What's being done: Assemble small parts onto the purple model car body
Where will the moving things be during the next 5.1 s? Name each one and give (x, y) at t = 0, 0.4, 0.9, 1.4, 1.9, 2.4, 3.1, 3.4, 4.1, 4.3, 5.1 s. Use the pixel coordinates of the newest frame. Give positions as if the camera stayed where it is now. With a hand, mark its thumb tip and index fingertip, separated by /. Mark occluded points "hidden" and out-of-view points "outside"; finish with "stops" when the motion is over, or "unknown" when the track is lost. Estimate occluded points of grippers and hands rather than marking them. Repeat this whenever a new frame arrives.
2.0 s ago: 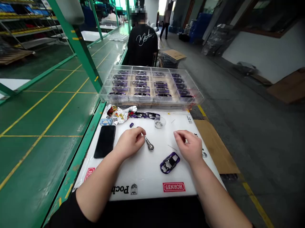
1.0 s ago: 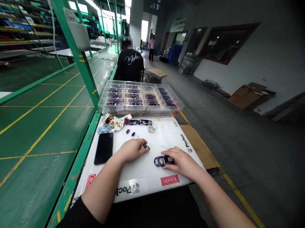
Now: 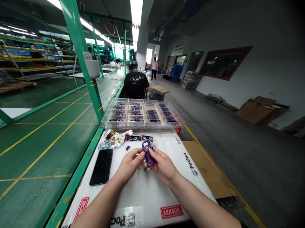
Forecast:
purple model car body: (149, 154) (147, 156) (146, 154) (147, 156) (148, 156) (147, 155) (146, 156) (145, 156) (145, 159) (147, 159) (147, 157)
thin wooden toothpick: (165, 142) (165, 142) (165, 142) (165, 142) (165, 142) (165, 142) (165, 142) (165, 142) (165, 142) (165, 142) (158, 141)
left hand: (146, 152)/(148, 152) (146, 153)/(146, 153) (144, 153)/(145, 152) (145, 154)/(146, 154) (144, 155)/(147, 154) (146, 157)/(146, 153) (144, 157)/(145, 155) (142, 156)/(143, 154) (141, 156)/(143, 156) (144, 156)/(146, 157) (146, 154)/(148, 157)
right hand: (149, 148)/(145, 152) (147, 156)/(145, 154) (148, 156)/(145, 155) (150, 156)/(146, 154) (150, 154)/(146, 152) (149, 154)/(146, 153) (150, 154)/(147, 153) (151, 152)/(147, 153) (170, 136)/(169, 136) (170, 137)/(170, 139) (160, 141)/(160, 142)

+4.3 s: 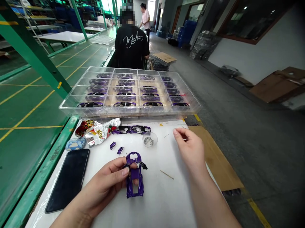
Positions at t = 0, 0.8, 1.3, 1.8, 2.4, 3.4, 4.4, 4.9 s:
purple model car body: (135, 174) (137, 168) (138, 169) stops
thin wooden toothpick: (167, 136) (156, 138) (154, 141) (154, 141) (156, 139) (152, 152) (148, 157) (148, 157)
left hand: (129, 171)/(135, 168) (134, 165)/(140, 163) (135, 164)/(140, 163) (135, 165)/(140, 164) (137, 164)/(141, 166) (140, 165)/(140, 170) (140, 165)/(142, 168) (140, 166)/(142, 168)
right hand: (175, 130)/(174, 131) (159, 138)/(159, 140) (156, 139)/(157, 142) (156, 139)/(157, 143) (160, 136)/(161, 140) (159, 147)/(159, 150) (151, 153)/(152, 156) (150, 152)/(152, 157)

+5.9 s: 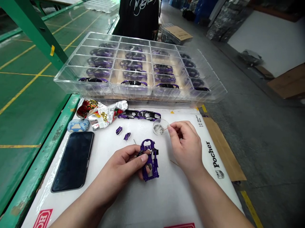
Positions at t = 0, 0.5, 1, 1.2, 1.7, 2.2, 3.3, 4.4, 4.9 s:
purple model car body: (150, 160) (150, 160) (150, 160) (150, 160) (150, 161) (150, 161) (150, 161) (151, 165) (128, 146)
thin wooden toothpick: (166, 129) (165, 129) (171, 129) (168, 134) (154, 149) (152, 151) (187, 121) (179, 127) (179, 127)
left hand: (152, 155)/(150, 161) (152, 154)/(150, 161) (154, 157)/(153, 159) (155, 158)/(154, 157) (157, 163)/(154, 158) (157, 163)/(154, 160) (155, 163)/(153, 157) (151, 172)/(150, 152) (124, 151)/(127, 136)
right hand: (170, 128)/(169, 130) (169, 127)/(168, 130) (177, 127)/(178, 127) (176, 132)/(176, 132) (161, 146)/(161, 149) (158, 148)/(158, 150) (196, 121)/(195, 120) (165, 142)/(161, 146) (172, 154)/(171, 160)

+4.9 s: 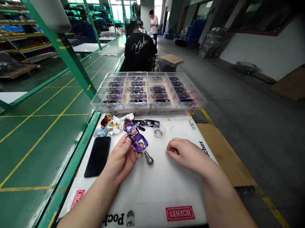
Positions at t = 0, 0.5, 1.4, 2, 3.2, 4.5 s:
purple model car body: (136, 137) (139, 139) (153, 152) (153, 152) (153, 155) (150, 154)
left hand: (134, 138)/(135, 133) (138, 141)/(137, 135) (155, 158)/(155, 153) (155, 156)/(156, 147) (154, 162)/(155, 154) (153, 165)/(156, 150)
right hand: (170, 151)/(169, 155) (170, 156)/(168, 159) (163, 145)/(163, 143) (162, 146)/(161, 143) (161, 143)/(162, 141) (161, 146)/(161, 144)

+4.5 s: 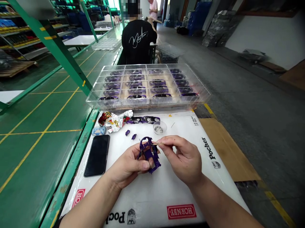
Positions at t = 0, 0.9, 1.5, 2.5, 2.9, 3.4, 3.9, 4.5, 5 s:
purple model car body: (150, 155) (150, 154) (150, 155) (155, 152) (155, 153) (156, 155) (156, 155) (158, 155) (157, 157)
left hand: (153, 167)/(156, 150) (152, 166)/(155, 151) (152, 167)/(156, 144) (160, 159)/(160, 143) (162, 161)/(163, 146) (161, 158)/(162, 145) (160, 157)/(162, 144) (152, 147)/(158, 144) (156, 152)/(158, 146)
right hand: (161, 145)/(161, 144) (160, 145)/(160, 143) (161, 145)/(161, 143) (161, 147)/(160, 146) (158, 146)/(156, 146) (158, 146)/(154, 145) (157, 146)/(153, 143) (161, 144)/(160, 139) (161, 143)/(158, 140)

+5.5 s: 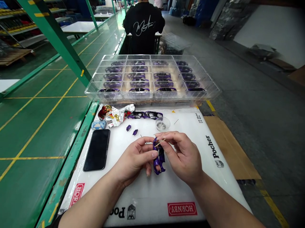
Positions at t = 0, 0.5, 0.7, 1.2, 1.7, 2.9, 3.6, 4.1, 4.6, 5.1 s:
purple model car body: (159, 156) (159, 155) (159, 153) (151, 141) (156, 145) (157, 138) (159, 142) stops
left hand: (162, 153)/(158, 142) (161, 151)/(158, 142) (162, 154)/(160, 140) (156, 150)/(150, 133) (153, 152)/(160, 138) (150, 144)/(148, 144) (153, 150)/(151, 149) (154, 151)/(152, 150) (154, 150)/(152, 151) (153, 150)/(150, 152)
right hand: (162, 141)/(161, 138) (162, 141)/(162, 138) (163, 140)/(163, 138) (167, 141)/(165, 143) (163, 136)/(162, 138) (165, 133)/(165, 133) (167, 136)/(169, 136) (169, 136)/(169, 136) (169, 136)/(169, 136) (166, 136)/(168, 134)

